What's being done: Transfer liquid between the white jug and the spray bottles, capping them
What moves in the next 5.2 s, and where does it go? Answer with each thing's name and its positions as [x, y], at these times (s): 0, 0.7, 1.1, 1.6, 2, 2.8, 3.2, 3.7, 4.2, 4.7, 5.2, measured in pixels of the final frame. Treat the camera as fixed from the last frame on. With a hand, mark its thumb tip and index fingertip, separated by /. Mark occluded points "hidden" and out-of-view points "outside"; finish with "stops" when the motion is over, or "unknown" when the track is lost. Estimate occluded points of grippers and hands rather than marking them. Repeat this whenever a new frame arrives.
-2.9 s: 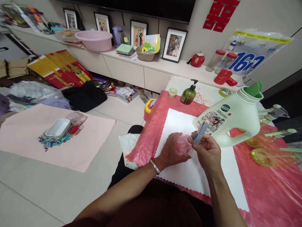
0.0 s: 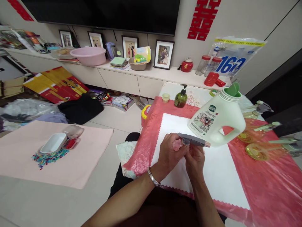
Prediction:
grey and pink spray head: [193, 141] [193, 143] [191, 141] [190, 142] [188, 141] [189, 141] [189, 141] [190, 141] [189, 140] stops
left hand: [187, 145]/[183, 142] [188, 146]/[183, 141] [185, 146]/[186, 140] [187, 147]/[184, 141] [189, 145]/[187, 141] [188, 145]/[185, 141] [189, 147]/[185, 140] [188, 146]/[186, 139] [183, 145]/[181, 140] [182, 143]/[182, 141] [181, 144]/[180, 139]
right hand: [182, 147]/[184, 141] [183, 148]/[186, 140] [182, 147]/[185, 139] [183, 148]/[185, 140] [182, 147]/[187, 140] [182, 148]/[186, 139] [181, 148]/[186, 138] [189, 147]/[186, 138] [183, 146]/[184, 139] [181, 146]/[185, 139] [180, 145]/[183, 139]

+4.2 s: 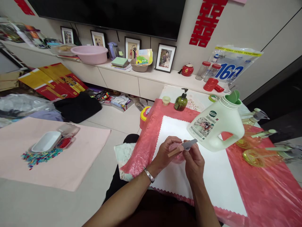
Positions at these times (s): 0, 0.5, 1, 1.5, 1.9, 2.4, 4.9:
pink translucent spray bottle: [177, 153] [176, 153] [176, 154] [179, 154] [227, 169] [268, 184] [261, 179]
grey and pink spray head: [189, 144] [188, 144] [187, 145] [197, 144] [264, 162] outside hidden
round dark green bottle: [181, 103] [181, 103] [181, 103] [181, 103] [181, 103] [181, 103] [177, 134]
black pump cap with tube: [184, 93] [184, 93] [184, 93] [184, 93] [184, 93] [184, 93] [179, 122]
left hand: [183, 149]/[182, 143] [183, 148]/[182, 145] [181, 148]/[180, 143] [173, 145]/[175, 142] [176, 150]/[174, 143] [177, 151]/[175, 145] [183, 142]/[174, 124]
right hand: [183, 150]/[184, 143] [181, 150]/[185, 143] [181, 149]/[183, 143] [189, 148]/[189, 145] [250, 166]/[252, 162] [295, 181]/[297, 179] unknown

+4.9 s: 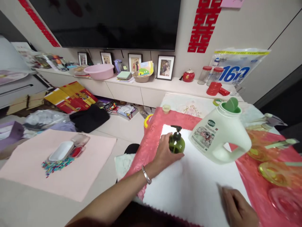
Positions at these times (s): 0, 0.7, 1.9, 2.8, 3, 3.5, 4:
round dark green bottle: [176, 144] [178, 158] [180, 158] stops
black pump cap with tube: [177, 132] [180, 152] [182, 152] [182, 150] [182, 149] [181, 149] [192, 138]
left hand: [183, 154]/[173, 133] [186, 170]/[174, 146] [187, 171]/[176, 147] [188, 173]/[175, 147] stops

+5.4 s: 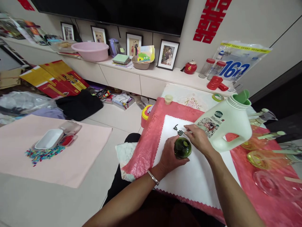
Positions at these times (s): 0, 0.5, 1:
right hand: [185, 131]/[183, 128] [239, 144]/[255, 134] [226, 135]/[233, 132]

